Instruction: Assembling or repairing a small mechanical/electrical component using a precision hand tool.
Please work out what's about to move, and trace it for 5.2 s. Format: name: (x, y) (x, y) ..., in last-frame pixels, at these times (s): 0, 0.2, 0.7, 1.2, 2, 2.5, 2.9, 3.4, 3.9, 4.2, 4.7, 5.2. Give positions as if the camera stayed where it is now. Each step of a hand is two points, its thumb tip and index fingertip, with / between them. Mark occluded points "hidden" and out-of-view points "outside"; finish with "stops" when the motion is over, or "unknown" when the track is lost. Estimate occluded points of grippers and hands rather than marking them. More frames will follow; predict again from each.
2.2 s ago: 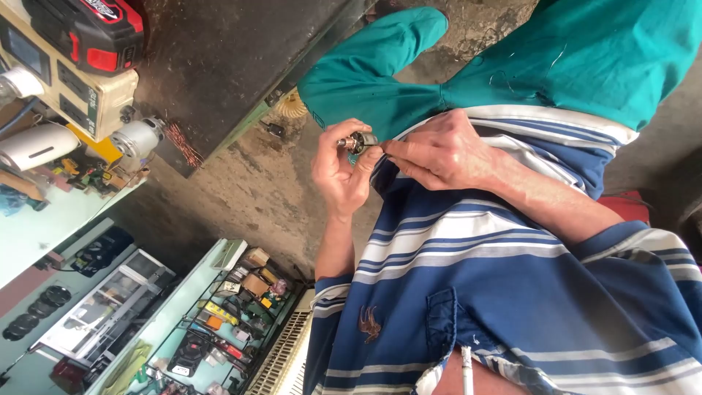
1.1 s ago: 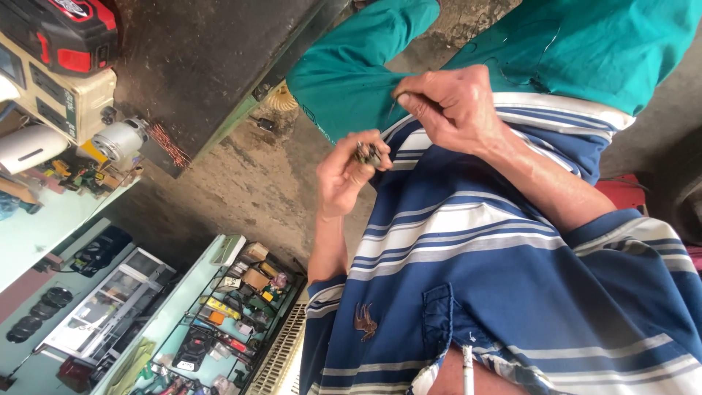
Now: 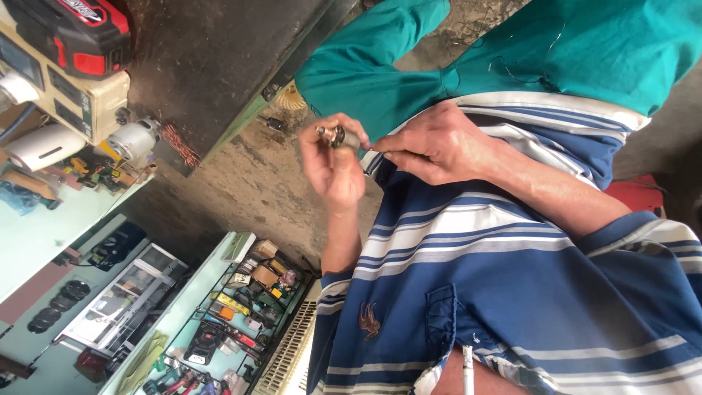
small motor armature: (341, 137) (344, 130) (345, 136) (371, 156) (362, 152) (364, 152) (356, 149) (330, 129) (388, 128) (401, 120) (396, 117) (394, 114)
left hand: (343, 149)/(335, 123) (355, 136)/(338, 122) (362, 140)/(351, 120) (380, 167)/(380, 138) (369, 159)/(360, 138) (374, 165)/(370, 137) (358, 152)/(361, 132) (332, 131)/(317, 117) (397, 184)/(331, 134) (373, 223)/(342, 181) (341, 242)/(334, 226) (320, 272)/(315, 277)
right hand: (384, 154)/(374, 151) (387, 161)/(379, 163) (394, 155)/(389, 162) (428, 86)/(422, 90) (376, 149)/(372, 141) (375, 143)/(375, 138) (384, 140)/(385, 139) (378, 159)/(381, 160) (384, 139)/(380, 108) (394, 130)/(390, 98) (391, 131)/(386, 98) (390, 130)/(386, 104)

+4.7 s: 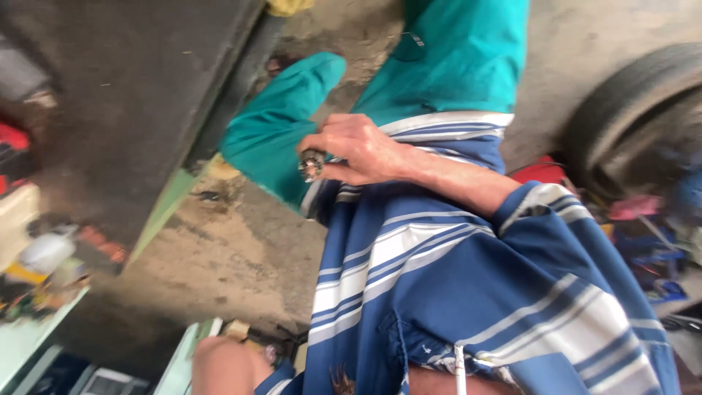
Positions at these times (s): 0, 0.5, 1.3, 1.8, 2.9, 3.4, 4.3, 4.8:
small motor armature: (311, 163) (310, 161) (284, 192) (287, 205) (264, 196) (263, 186) (286, 200) (297, 203)
left hand: (304, 293)/(294, 279) (292, 331)/(289, 338) (299, 195)/(288, 170) (303, 210)/(284, 185) (267, 206)/(253, 189) (276, 190)/(251, 185) (296, 213)/(280, 192) (294, 218)/(290, 193)
right hand: (310, 176)/(299, 150) (310, 175)/(301, 155) (298, 196)/(304, 189) (311, 179)/(306, 180) (323, 152)/(322, 153) (298, 198)/(288, 179) (302, 190)/(296, 192) (300, 180)/(294, 183)

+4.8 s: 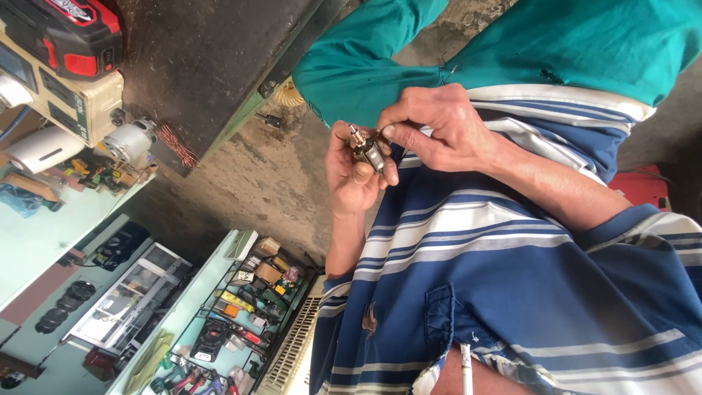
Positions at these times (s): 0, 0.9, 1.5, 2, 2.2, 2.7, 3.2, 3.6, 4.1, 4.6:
small motor armature: (369, 151) (365, 148) (271, 82) (280, 38) (277, 37) (281, 44) (278, 45) (275, 46) (271, 44) (288, 57)
metal tweezers: hidden hidden hidden hidden (328, 4) (321, 28) (312, 38) (308, 39) (315, 28) (311, 70)
left hand: (364, 167)/(363, 138) (365, 160)/(351, 137) (276, 97)/(258, 44) (277, 48)/outside (274, 49)/outside (277, 55)/(288, 9) (274, 54)/(287, 13) (264, 55)/(276, 12) (285, 55)/(258, 7) (284, 73)/(274, 20)
right hand: (382, 128)/(376, 130) (374, 187)/(371, 179) outside outside (324, 42)/(338, 5) (320, 36)/(333, 32) (311, 39)/(324, 34) (306, 43)/(310, 35) (327, 40)/(329, 34) (319, 88)/(320, 74)

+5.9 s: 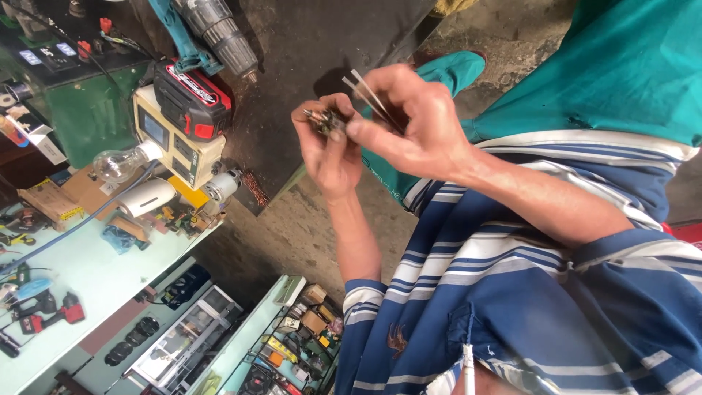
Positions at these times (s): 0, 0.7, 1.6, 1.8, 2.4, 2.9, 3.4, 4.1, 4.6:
small motor armature: (328, 123) (359, 169) (369, 179) (371, 179) (381, 177) (379, 187) (371, 194) (377, 182) (373, 191)
metal tweezers: (374, 101) (386, 119) (429, 183) (435, 187) (441, 147) (446, 171) (436, 187) (430, 195) (432, 188)
thin copper wire strand: hidden hidden hidden hidden (397, 158) (400, 195) (389, 202) stops
left hand: (338, 130)/(326, 114) (370, 187)/(354, 156) (361, 187)/(364, 162) (362, 185)/(364, 161) (384, 191)/(378, 165) (388, 195)/(379, 180) (379, 199)/(361, 187) (378, 192)/(360, 176) (377, 195)/(362, 186)
right hand: (352, 122)/(362, 95) (369, 180)/(364, 170) (407, 210)/(408, 186) (404, 195)/(402, 187) (404, 164)/(401, 156) (410, 193)/(406, 190) (401, 207)/(396, 202) (397, 210)/(387, 205) (400, 205)/(391, 201)

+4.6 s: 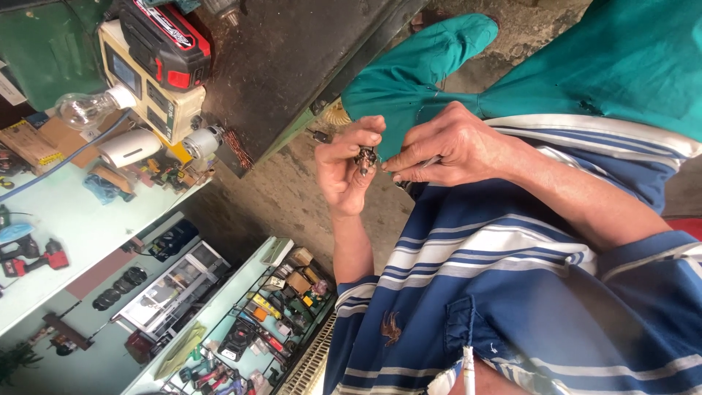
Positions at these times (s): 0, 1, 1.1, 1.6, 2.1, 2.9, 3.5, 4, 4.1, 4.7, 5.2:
small motor armature: (366, 159) (372, 158) (377, 162) (377, 161) (382, 168) (388, 161) (391, 163) (388, 167) (388, 171) (353, 138) (350, 152)
metal tweezers: (430, 161) (443, 150) (443, 142) (439, 132) (427, 145) (460, 139) (442, 150) (439, 152) (437, 152) (436, 170) (460, 158)
thin copper wire strand: (382, 169) (388, 174) (389, 174) (396, 146) hidden hidden hidden hidden hidden (392, 164) (403, 144)
left hand: (370, 164)/(355, 152) (378, 168)/(376, 147) (385, 169)/(382, 150) (369, 171)/(377, 151) (371, 168)/(391, 159) (380, 170)/(396, 151) (389, 175)/(399, 149) (389, 181)/(400, 154) (378, 178)/(398, 155) (340, 140)/(342, 124) (360, 157)/(342, 143)
right hand: (393, 177)/(385, 172) (400, 147)/(395, 145) (400, 139)/(397, 138) (400, 137)/(400, 133) (393, 156)/(404, 127) (430, 124)/(422, 116) (410, 142)/(400, 142) (408, 149)/(403, 147) (406, 149)/(401, 148) (415, 166)/(411, 162) (426, 159)/(419, 157)

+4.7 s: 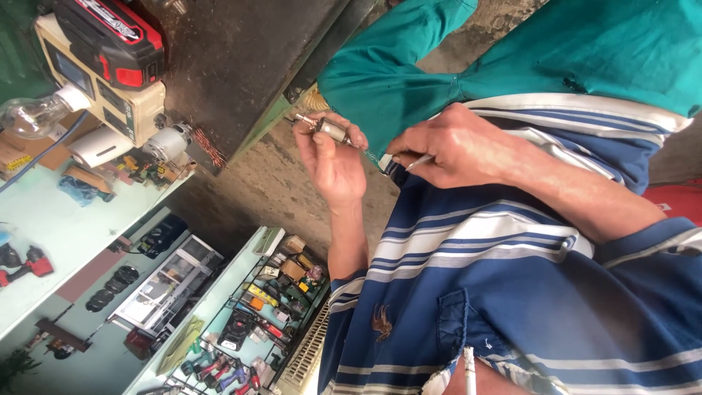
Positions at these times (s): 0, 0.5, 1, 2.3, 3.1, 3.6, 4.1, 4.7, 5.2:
small motor armature: (331, 131) (328, 146) (363, 159) (359, 137) (370, 159) (377, 149) (341, 133) (376, 158) (371, 153)
metal tweezers: (418, 162) (441, 149) (445, 59) (440, 141) (442, 68) (413, 143) (411, 172) (450, 82) (414, 143)
thin copper wire strand: (373, 157) (382, 135) (392, 113) (385, 127) (395, 106) (382, 130) (369, 154) (399, 110) hidden
left hand: (317, 134)/(318, 117) (339, 151)/(320, 137) (364, 172)/(366, 148) (368, 145)/(356, 128) (369, 174)/(376, 151) (375, 162)/(375, 133) (350, 137)/(329, 127) (377, 168)/(376, 148) (374, 168)/(383, 143)
right hand: (396, 159)/(392, 156) (407, 152)/(400, 151) (428, 57)/(422, 56) (403, 118)/(401, 118) (407, 63)/(411, 65) (387, 136)/(380, 134) (389, 162)/(388, 158) (420, 69)/(414, 72) (385, 139)/(377, 136)

